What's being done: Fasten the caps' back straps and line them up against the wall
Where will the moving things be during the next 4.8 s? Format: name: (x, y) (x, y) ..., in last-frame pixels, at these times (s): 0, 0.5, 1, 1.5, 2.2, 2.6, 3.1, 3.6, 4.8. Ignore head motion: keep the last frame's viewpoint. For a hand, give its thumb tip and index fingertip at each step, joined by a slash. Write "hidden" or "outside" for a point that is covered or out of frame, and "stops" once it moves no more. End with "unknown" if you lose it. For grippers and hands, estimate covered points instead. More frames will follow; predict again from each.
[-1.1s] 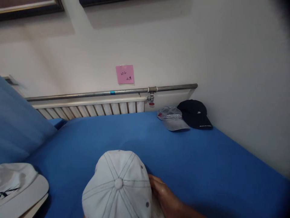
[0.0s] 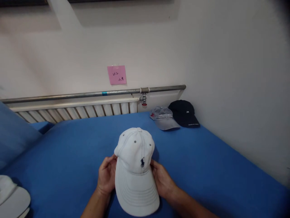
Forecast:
white cap with polo player logo: (136, 170) (131, 173) (136, 171) (138, 173) (135, 175) (139, 177) (132, 175) (133, 178) (113, 174)
left hand: (117, 157)/(119, 154) (113, 159)/(123, 158) (120, 158)/(126, 156) (117, 156)/(123, 153) (117, 156)/(124, 155) (120, 156)/(125, 154) (115, 154)/(119, 152) (115, 155)/(119, 152) unknown
right hand: (145, 159)/(142, 162) (149, 156)/(145, 157) (155, 148)/(149, 149) (156, 148)/(155, 149) (154, 148)/(152, 149) (154, 149)/(151, 149) (151, 151)/(147, 151) (152, 150)/(148, 151) (144, 171)/(143, 171)

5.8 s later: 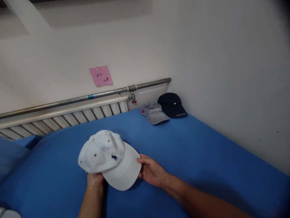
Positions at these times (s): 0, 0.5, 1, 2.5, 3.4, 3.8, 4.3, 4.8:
white cap with polo player logo: (110, 159) (113, 154) (120, 147) (131, 117) stops
left hand: (95, 152)/(99, 145) (92, 157)/(94, 148) (100, 152)/(104, 149) (110, 151)/(113, 147) (111, 151)/(113, 148) (112, 151)/(112, 149) (52, 208)/(52, 206) outside
right hand: (136, 159)/(136, 157) (137, 157)/(136, 155) (141, 151)/(141, 150) (140, 123)/(142, 123) (144, 128)/(146, 126) (132, 152)/(129, 150) (123, 166)/(121, 167) (125, 166)/(123, 168)

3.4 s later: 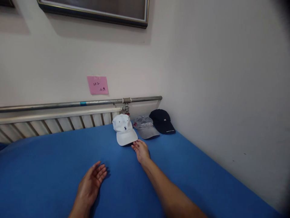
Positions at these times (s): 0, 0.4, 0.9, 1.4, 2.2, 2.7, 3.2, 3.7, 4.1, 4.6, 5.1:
white cap with black lettering: outside outside outside outside (113, 169) (109, 181) (112, 184) (112, 180) (112, 183) (109, 188) (110, 187)
left hand: (97, 166)/(101, 162) (99, 167)/(100, 164) outside unknown
right hand: (135, 141)/(138, 139) (121, 169)/(119, 166) (111, 186)/(108, 187) (113, 186)/(110, 188) (133, 172)/(129, 164) (119, 183)/(120, 183) (132, 170)/(130, 174) outside outside (115, 205)/(116, 199) (112, 205)/(109, 205)

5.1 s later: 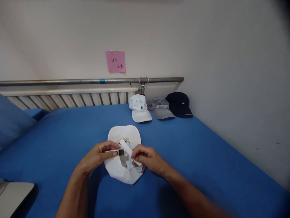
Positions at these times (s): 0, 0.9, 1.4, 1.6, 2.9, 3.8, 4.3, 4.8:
left hand: (118, 153)/(120, 148) (122, 154)/(123, 150) (128, 154)/(126, 156) (125, 152)/(124, 156) (124, 153)/(122, 155) (125, 155)/(123, 157) stops
right hand: (135, 159)/(132, 158) (131, 154)/(128, 147) (126, 157)/(130, 153) (131, 147)/(131, 151) (130, 156)/(132, 161) (131, 158)/(132, 161) (131, 159)/(132, 160) (132, 158)/(135, 160)

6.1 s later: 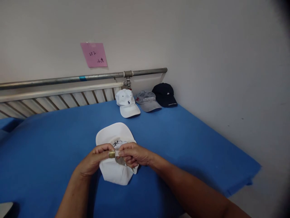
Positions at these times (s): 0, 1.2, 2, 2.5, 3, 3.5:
left hand: (114, 151)/(113, 154) (113, 150)/(112, 150) (112, 152)/(113, 147) (114, 156)/(114, 151) (112, 157)/(113, 154) (111, 158)/(113, 157)
right hand: (118, 154)/(121, 154) (117, 153)/(120, 154) (122, 151)/(121, 149) (122, 155)/(120, 147) (125, 156)/(122, 149) (124, 154)/(123, 152)

